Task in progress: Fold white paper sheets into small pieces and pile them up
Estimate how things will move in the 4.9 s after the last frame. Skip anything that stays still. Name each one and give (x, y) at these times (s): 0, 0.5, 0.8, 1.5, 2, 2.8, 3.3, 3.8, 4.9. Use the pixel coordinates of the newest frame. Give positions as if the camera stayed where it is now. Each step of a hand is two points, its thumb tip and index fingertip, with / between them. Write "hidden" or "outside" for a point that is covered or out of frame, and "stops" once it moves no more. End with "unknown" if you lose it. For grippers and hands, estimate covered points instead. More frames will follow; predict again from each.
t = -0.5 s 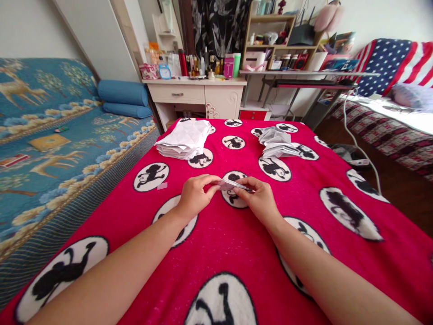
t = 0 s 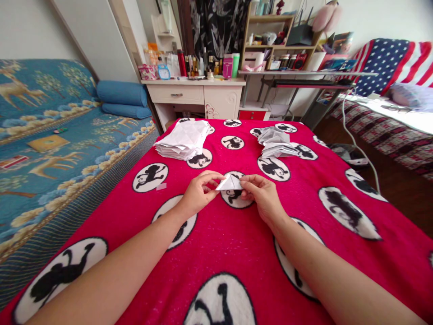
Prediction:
small folded white paper: (230, 183) (226, 188) (228, 191) (230, 193) (231, 191) (227, 199) (224, 185) (226, 188) (225, 189)
left hand: (223, 190)/(226, 180) (224, 183)/(225, 178) (227, 186)/(228, 180) (224, 193)/(228, 171) (231, 201)/(227, 199) (227, 197)/(229, 181) (227, 187)/(219, 175) (225, 184)/(224, 178) (229, 195)/(228, 190)
right hand: (240, 181)/(241, 181) (228, 187)/(229, 194) (228, 188)/(230, 199) (231, 190)/(233, 200) (236, 189)/(233, 178) (227, 191)/(229, 194) (228, 186)/(235, 190) (228, 188)/(235, 195) (228, 191)/(233, 192)

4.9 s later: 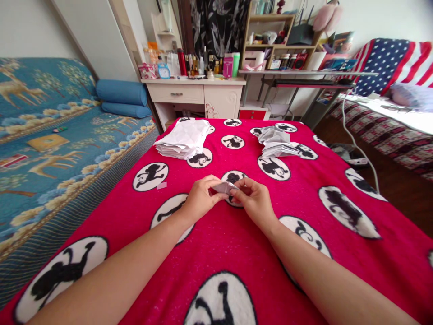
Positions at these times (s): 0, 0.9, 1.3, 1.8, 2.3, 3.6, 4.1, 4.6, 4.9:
small folded white paper: (225, 188) (230, 191) (232, 193) (232, 193) (231, 193) (230, 194) (230, 193) (231, 186) (232, 187)
left hand: (230, 194)/(228, 189) (227, 186)/(228, 185) (229, 186)/(230, 189) (228, 188)/(231, 189) (224, 187)/(227, 187) (225, 189)/(229, 188) (219, 187)/(222, 186) (214, 180)/(215, 180) (219, 187)/(226, 184)
right hand: (229, 190)/(233, 191) (227, 192)/(229, 188) (232, 191)/(227, 185) (235, 191)/(231, 190) (234, 189)/(230, 188) (234, 191)/(232, 191) (238, 186)/(236, 187) (247, 177)/(245, 176) (245, 181)/(242, 178)

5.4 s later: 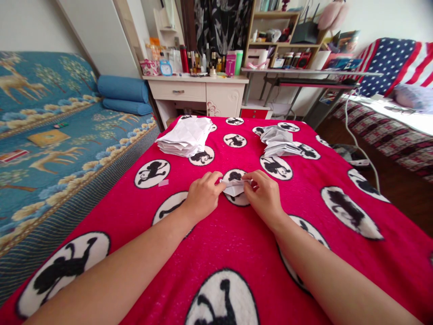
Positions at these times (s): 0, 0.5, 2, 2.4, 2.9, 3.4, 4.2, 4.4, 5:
small folded white paper: (233, 188) (232, 174) (230, 191) (232, 190) (231, 184) (231, 187) (267, 166) (269, 164) (277, 159)
left hand: (217, 188)/(224, 188) (217, 186)/(222, 171) (231, 195)/(232, 185) (228, 190)/(227, 189) (220, 183)/(228, 181) (227, 192)/(233, 183) (219, 185)/(227, 183) stops
right hand: (248, 183)/(242, 180) (250, 180)/(247, 179) (234, 191)/(236, 191) (234, 189)/(236, 190) (242, 186)/(238, 188) (238, 189)/(232, 188) (280, 169)/(273, 168) (279, 169)/(276, 164) (280, 166)/(284, 158)

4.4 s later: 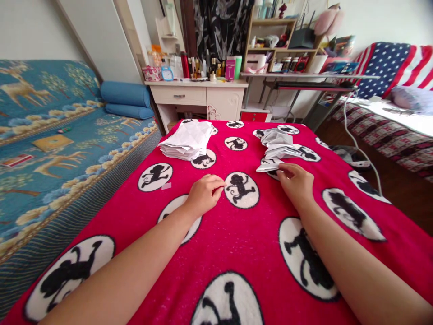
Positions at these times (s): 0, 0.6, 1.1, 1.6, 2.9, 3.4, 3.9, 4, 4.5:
small folded white paper: (270, 166) (277, 161) (273, 158) (276, 157) hidden hidden hidden hidden hidden
left hand: (222, 188)/(228, 186) (222, 188)/(228, 188) (222, 188)/(228, 188) (203, 166)/(204, 154) (191, 154)/(191, 155) (193, 153)/(191, 147) (195, 153)/(191, 146) (195, 153)/(191, 147) (193, 153)/(194, 151)
right hand: (280, 172)/(276, 167) (280, 169)/(284, 161) (271, 167)/(275, 157) (276, 165)/(275, 165) (274, 167)/(271, 168) stops

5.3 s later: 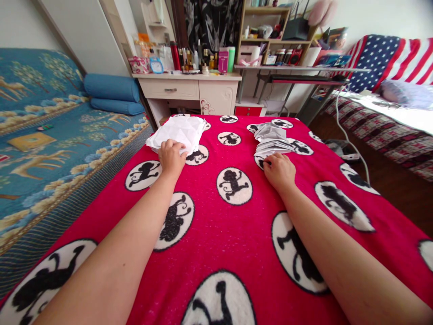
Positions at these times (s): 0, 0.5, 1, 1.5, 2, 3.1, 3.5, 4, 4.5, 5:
creased white paper sheet: (178, 132) (178, 133) (178, 133) (203, 99) (289, 214) (286, 217) (278, 207) (238, 180) (241, 205) (238, 192)
left hand: (186, 152)/(185, 148) (186, 154)/(185, 155) (182, 149)/(181, 149) (189, 135)/(188, 135) (271, 270)/(272, 278) (236, 217)/(264, 211) (235, 204)/(258, 201) (225, 196)/(235, 188) (231, 229)/(243, 220) (216, 193)/(215, 168)
right hand: (267, 163)/(264, 163) (267, 163)/(264, 163) (267, 162)/(264, 163) (267, 162)/(264, 162) (264, 162)/(265, 159) (277, 159)/(275, 157) unknown

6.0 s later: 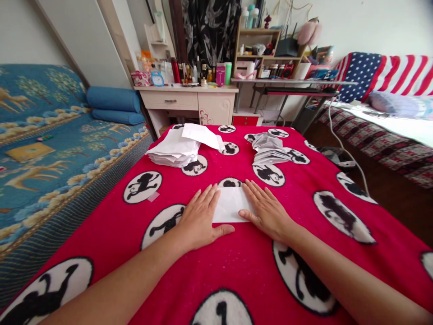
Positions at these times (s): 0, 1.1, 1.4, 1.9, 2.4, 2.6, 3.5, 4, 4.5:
creased white paper sheet: (233, 204) (237, 204) (240, 190) (232, 182) (229, 190) (228, 190) (225, 186) (228, 187) (233, 202)
left hand: (234, 230)/(222, 191) (223, 212)/(219, 190) (215, 201)/(218, 184) (213, 201)/(223, 185) (216, 203)/(226, 201) (217, 204)/(225, 201) (212, 205)/(227, 200) (217, 202)/(225, 197) (220, 203)/(223, 197)
right hand: (239, 213)/(242, 186) (250, 194)/(249, 181) (259, 185)/(256, 180) (246, 198)/(245, 181) (253, 200)/(245, 193) (251, 202)/(239, 197) (236, 190)/(240, 179) (245, 193)/(236, 179) (216, 241)/(205, 231)

